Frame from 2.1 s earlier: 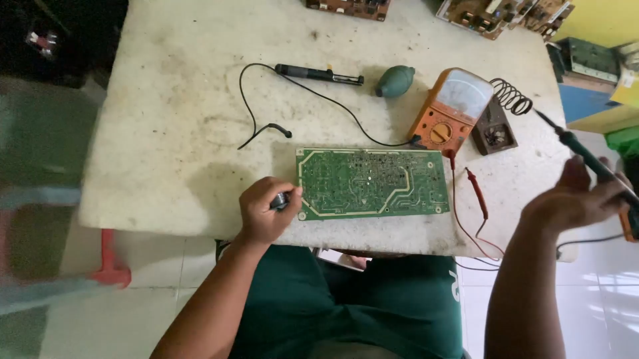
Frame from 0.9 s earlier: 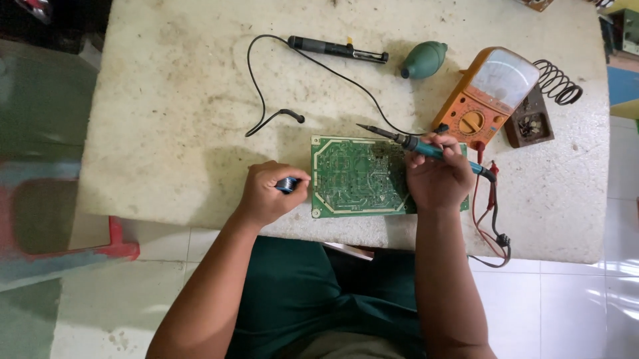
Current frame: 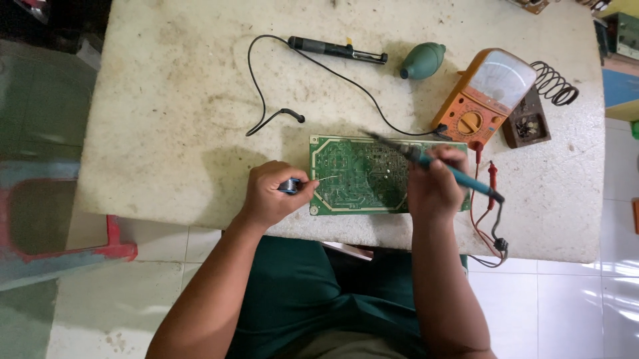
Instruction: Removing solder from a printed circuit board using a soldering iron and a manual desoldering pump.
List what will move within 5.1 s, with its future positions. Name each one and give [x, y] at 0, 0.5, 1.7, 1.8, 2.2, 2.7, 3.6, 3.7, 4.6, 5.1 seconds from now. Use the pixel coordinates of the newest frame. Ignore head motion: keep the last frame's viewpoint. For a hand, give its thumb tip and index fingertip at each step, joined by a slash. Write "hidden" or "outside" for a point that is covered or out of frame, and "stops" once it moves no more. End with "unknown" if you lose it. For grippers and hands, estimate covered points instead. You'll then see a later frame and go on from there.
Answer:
teal soldering iron: [431, 164] [421, 174] [424, 206] stops
right hand: [436, 164]/[444, 155] [436, 185]/[422, 167] [412, 201]/[419, 204] [411, 200]/[420, 204] [410, 201]/[418, 202] stops

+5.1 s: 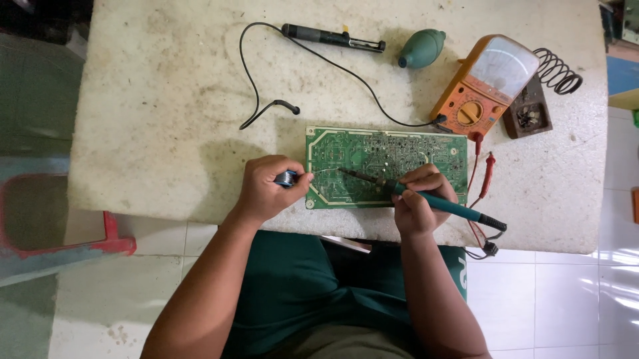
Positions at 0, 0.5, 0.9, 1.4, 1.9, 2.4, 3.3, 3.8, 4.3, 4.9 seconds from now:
left hand: [314, 175]/[304, 179] [313, 175]/[302, 179] [313, 175]/[303, 179] [306, 177]/[297, 179] [304, 176]/[296, 180] [302, 177]/[296, 179] [301, 176]/[295, 179] [301, 176]/[295, 178] [302, 177]/[296, 180] [298, 180]/[291, 181]

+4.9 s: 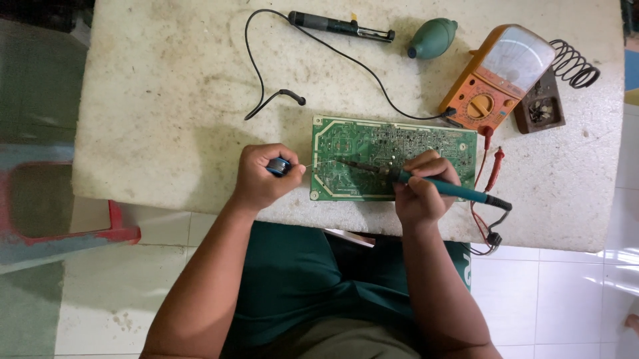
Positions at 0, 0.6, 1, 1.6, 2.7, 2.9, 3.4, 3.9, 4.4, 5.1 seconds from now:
teal soldering iron: [423, 182] [422, 182] [423, 184] [422, 185] [421, 186] [421, 186] [446, 182] [440, 185] [434, 187] [430, 187]
blue spool of solder wire: [278, 167] [283, 170] [282, 169] [282, 169] [282, 169] [282, 169] [290, 178] stops
left hand: [302, 172]/[295, 173] [306, 175]/[298, 176] [304, 173]/[298, 174] [304, 172]/[297, 173] [305, 171]/[297, 174] [305, 171]/[298, 173] [315, 177]/[308, 179] stops
right hand: [411, 180]/[418, 182] [411, 181]/[419, 180] [409, 186]/[418, 186] [407, 184]/[416, 185] [406, 185]/[415, 186] [406, 185]/[415, 185] [440, 185]/[451, 183] [433, 186]/[442, 185] [422, 190]/[430, 186] [418, 188]/[424, 184]

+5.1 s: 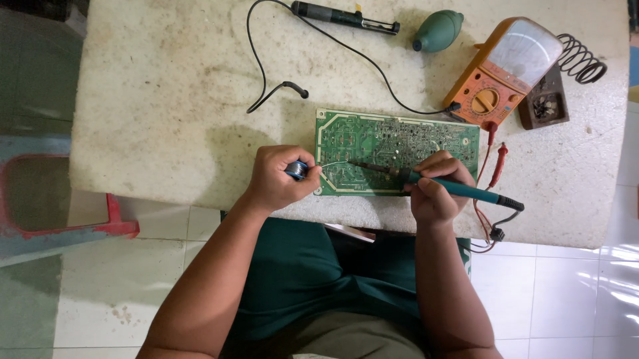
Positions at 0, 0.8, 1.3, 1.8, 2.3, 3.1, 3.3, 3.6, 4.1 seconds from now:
teal soldering iron: [434, 182] [433, 182] [444, 178] [492, 216] [481, 217] [484, 165] [485, 167] [486, 165] [483, 173]
blue spool of solder wire: [297, 170] [296, 169] [294, 168] [286, 159] [350, 203] [363, 167] stops
left hand: [319, 169]/[312, 172] [319, 169]/[312, 171] [318, 168]/[311, 170] [312, 157]/[301, 144] [362, 187]/[373, 196] [379, 155]/[387, 151] [379, 155]/[389, 146] [376, 155]/[391, 145] [375, 156]/[386, 155]
right hand: [422, 183]/[427, 179] [418, 180]/[425, 178] [435, 180]/[442, 177] [489, 219]/[498, 206] [472, 218]/[475, 198] [467, 162]/[481, 155] [469, 164]/[482, 155] [470, 163]/[482, 155] [467, 172]/[479, 166]

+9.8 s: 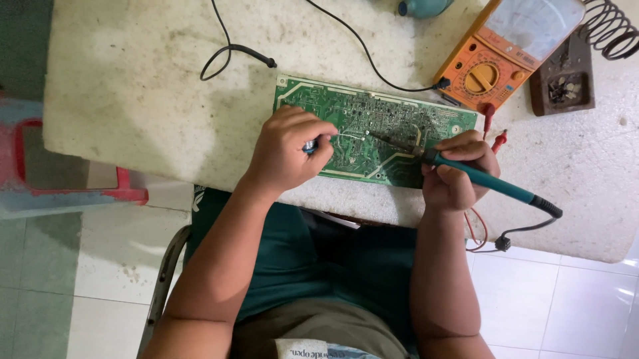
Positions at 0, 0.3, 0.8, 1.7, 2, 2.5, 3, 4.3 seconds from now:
blue spool of solder wire: [310, 146] [311, 146] [313, 145] [313, 144] [289, 118] [318, 30] outside outside
black desoldering pump: outside outside outside outside outside outside outside [169, 116]
left hand: [325, 133]/[337, 136] [326, 131]/[338, 136] [326, 132]/[339, 136] [326, 132]/[338, 134] [317, 114]/[327, 105] outside outside [65, 109]/[184, 133]

